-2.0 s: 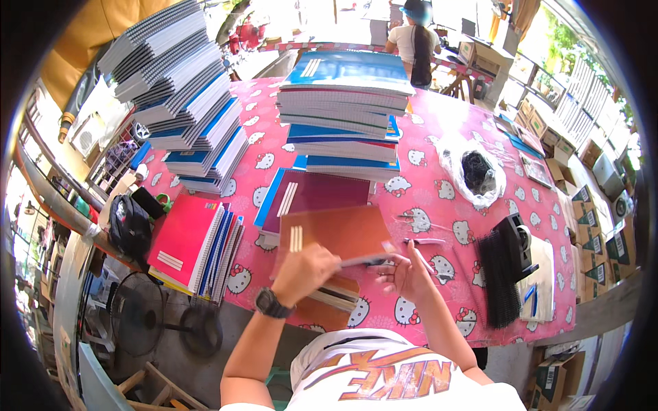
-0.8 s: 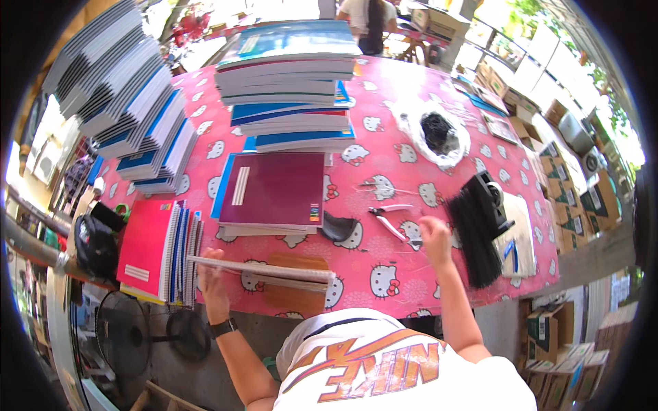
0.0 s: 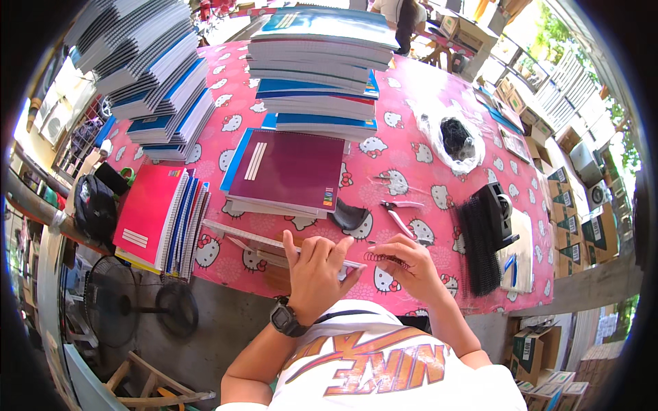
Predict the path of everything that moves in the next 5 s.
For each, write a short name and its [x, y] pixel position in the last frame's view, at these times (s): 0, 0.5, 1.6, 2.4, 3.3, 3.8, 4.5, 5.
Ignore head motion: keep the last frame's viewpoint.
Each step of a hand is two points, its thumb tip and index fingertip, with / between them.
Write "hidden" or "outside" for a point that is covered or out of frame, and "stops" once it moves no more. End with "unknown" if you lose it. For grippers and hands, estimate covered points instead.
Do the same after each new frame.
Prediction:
brown notebook: [280, 252] [282, 248] [278, 242] [271, 241] [272, 249] [271, 254] [268, 245] [280, 241]
black spiral binding coil: [393, 260] [396, 262] [400, 262] [394, 270] [392, 281] [387, 282] [386, 271] [396, 286]
black rubber pad: [349, 216] [349, 216] [349, 216] [349, 216] [349, 216] [348, 216] [377, 240] [385, 257]
left hand: [358, 270]/[347, 236] [359, 266]/[358, 239] [358, 266]/[357, 224] [341, 266]/[342, 260] [348, 280]/[354, 263] [359, 283]/[357, 276] [362, 273]/[364, 267] [358, 280]/[357, 273]
right hand: [378, 267]/[371, 252] [374, 265]/[370, 253] [370, 263]/[364, 252] [366, 274]/[356, 258] [367, 281]/[361, 268] [363, 214]/[371, 203] [380, 256]/[378, 221] [380, 278]/[387, 242]

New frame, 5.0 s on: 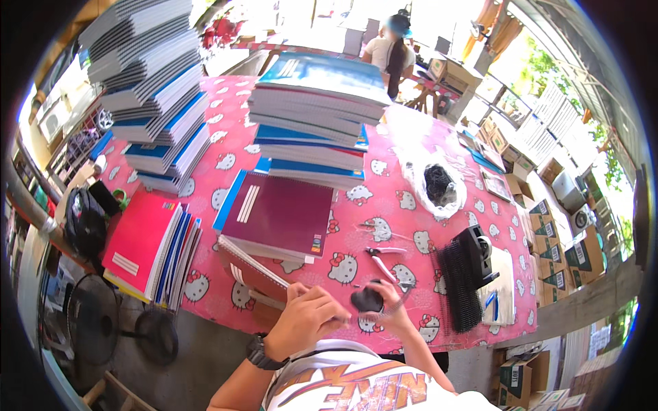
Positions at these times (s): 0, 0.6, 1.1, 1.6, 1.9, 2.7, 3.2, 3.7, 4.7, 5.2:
brown notebook: [269, 285] [268, 295] [253, 295] [262, 291] [262, 293] [277, 301] [275, 302] [269, 302] [281, 303] [288, 302]
black spiral binding coil: [378, 327] [379, 336] [383, 345] [388, 341] [377, 336] [356, 323] [346, 321] [341, 322] [325, 310] [324, 307]
black rubber pad: [367, 300] [352, 307] [359, 323] [348, 319] [339, 298] [327, 288] [320, 286] [297, 297] [301, 276] [293, 268]
left hand: [342, 322]/[341, 315] [334, 332]/[332, 324] [318, 321]/[315, 314] [320, 323]/[317, 315] [319, 323]/[311, 312] [297, 306]/[282, 290] [296, 306]/[276, 271] [295, 307]/[259, 261] [247, 277]/[233, 254] [248, 275]/[231, 252]
right hand: [362, 319]/[369, 286] [364, 330]/[339, 295] [389, 322]/[345, 316] [371, 324]/[341, 304] [351, 317]/[338, 293] [344, 303]/[325, 290] [319, 290]/[305, 278] [303, 302]/[288, 277] [311, 290]/[295, 272] [295, 284]/[287, 266]

